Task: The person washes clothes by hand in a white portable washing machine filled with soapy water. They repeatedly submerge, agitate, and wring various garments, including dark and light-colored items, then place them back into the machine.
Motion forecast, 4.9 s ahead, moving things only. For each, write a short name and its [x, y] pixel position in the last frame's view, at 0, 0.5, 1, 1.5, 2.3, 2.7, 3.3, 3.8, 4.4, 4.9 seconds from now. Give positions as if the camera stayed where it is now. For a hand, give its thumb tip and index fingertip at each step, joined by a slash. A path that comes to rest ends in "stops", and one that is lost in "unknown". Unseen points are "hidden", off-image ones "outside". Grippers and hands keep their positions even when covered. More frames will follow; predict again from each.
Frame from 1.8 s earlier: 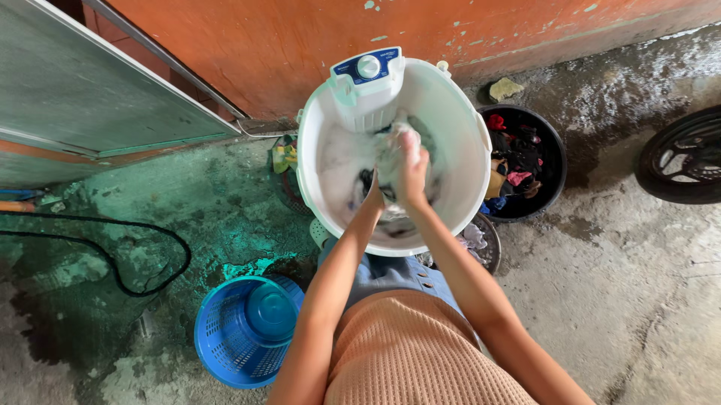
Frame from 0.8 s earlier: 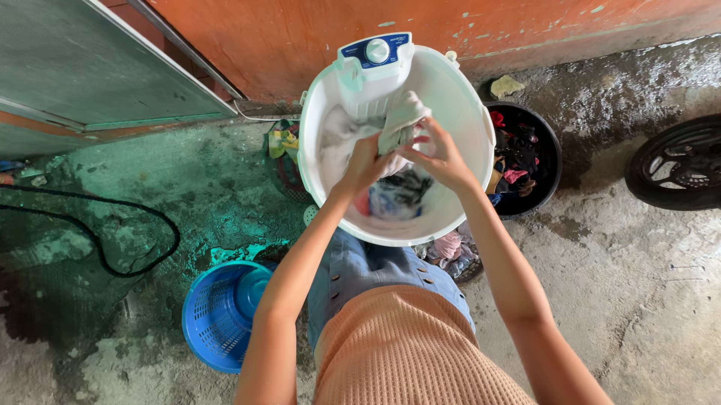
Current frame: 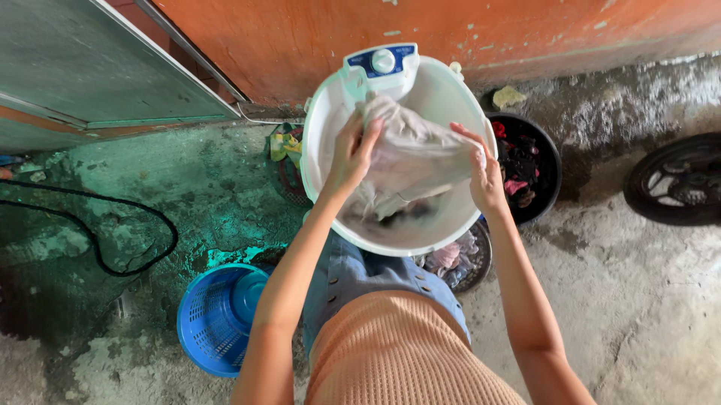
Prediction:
wet off-white garment: [415, 155] [402, 163] [446, 144] [395, 154] [414, 162] [400, 204] [431, 172] [400, 163] [407, 172] [423, 164]
left hand: [378, 122]/[385, 107] [391, 143]/[397, 162] [430, 108]/[448, 110] [339, 129]/[343, 149] [295, 111]/[306, 112] [412, 178]/[420, 178] [417, 119]/[421, 144] [340, 129]/[363, 114] [401, 163]/[405, 162] [405, 139]/[413, 140]
right hand: [478, 152]/[459, 135] [404, 147]/[403, 155] [422, 175]/[407, 172] [450, 129]/[439, 126] [544, 137]/[536, 134] [402, 152]/[405, 167] [432, 179]/[420, 176] [446, 169]/[426, 158] [423, 179]/[421, 167] [454, 167]/[429, 163]

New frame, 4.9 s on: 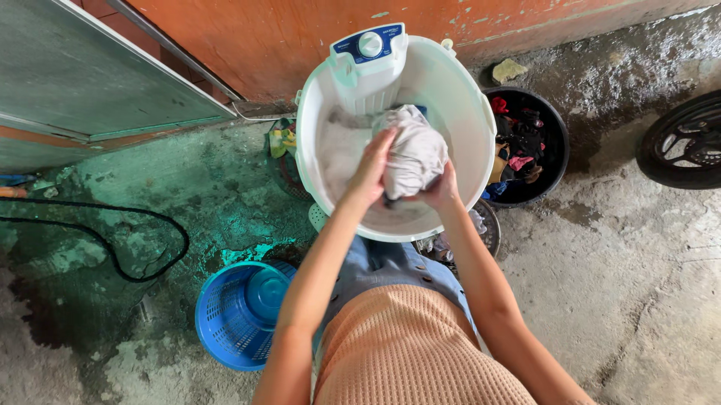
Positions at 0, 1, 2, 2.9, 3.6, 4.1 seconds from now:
wet off-white garment: [412, 155] [412, 163] [424, 121] [401, 160] [404, 144] [400, 147]
left hand: [390, 131]/[400, 131] [363, 160]/[358, 150] [430, 122]/[428, 113] [400, 148]/[404, 143] [407, 158]/[407, 165] [378, 135]/[366, 116]
right hand: [445, 155]/[421, 153] [442, 150]/[446, 149] [433, 158]/[433, 146] [408, 132]/[406, 136] [403, 157]/[414, 120] [450, 156]/[440, 140]

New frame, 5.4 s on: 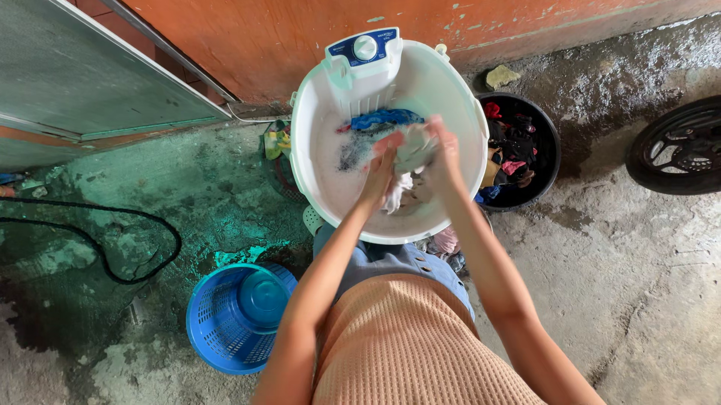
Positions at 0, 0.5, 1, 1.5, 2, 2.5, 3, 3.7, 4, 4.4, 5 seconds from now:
wet off-white garment: [408, 161] [387, 177] [406, 152] [404, 158] [408, 170] [382, 154] [406, 146] [381, 179] [394, 176] [407, 165] [407, 173]
left hand: [392, 146]/[409, 155] [380, 146]/[398, 152] [422, 167]/[420, 158] [380, 137]/[390, 133] [393, 165]/[405, 169] [391, 144]/[386, 143] [398, 119]/[405, 112] [378, 160]/[391, 157] [358, 149]/[363, 150] [365, 133]/[388, 137] [400, 197]/[384, 164]
right hand: [432, 127]/[428, 134] [383, 154]/[391, 169] [412, 173]/[418, 126] [448, 155]/[436, 148] [417, 160]/[421, 164] [420, 190]/[425, 167] [434, 164]/[428, 154] [381, 184]/[380, 167] [424, 184]/[416, 159] [437, 138]/[411, 137] [422, 135]/[406, 138]

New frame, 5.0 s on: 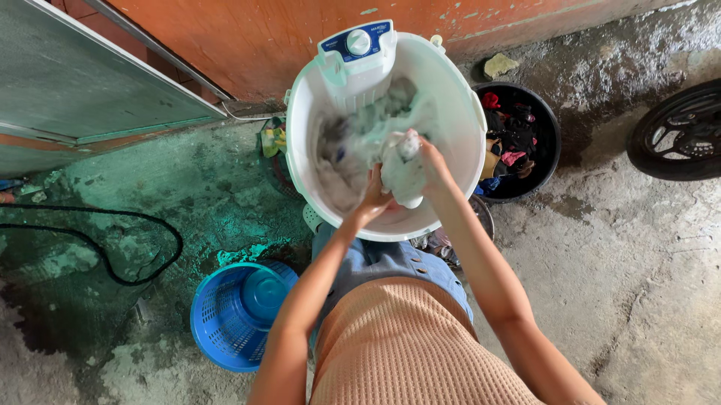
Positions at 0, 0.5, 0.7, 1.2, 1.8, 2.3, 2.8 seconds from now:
wet off-white garment: [403, 169] [417, 140] [402, 152] [413, 157] [409, 166] [402, 132] [385, 168]
left hand: [398, 192]/[380, 160] [378, 163]/[376, 140] [391, 146]/[394, 131] [394, 165]/[392, 152] [405, 171]/[404, 160] [386, 146]/[388, 135] [351, 157]/[356, 147]
right hand: [416, 131]/[400, 134] [480, 106]/[464, 98] [437, 127]/[424, 128] [455, 132]/[456, 132] [431, 171]/[425, 155] [424, 186]/[420, 174] [441, 185]/[437, 160]

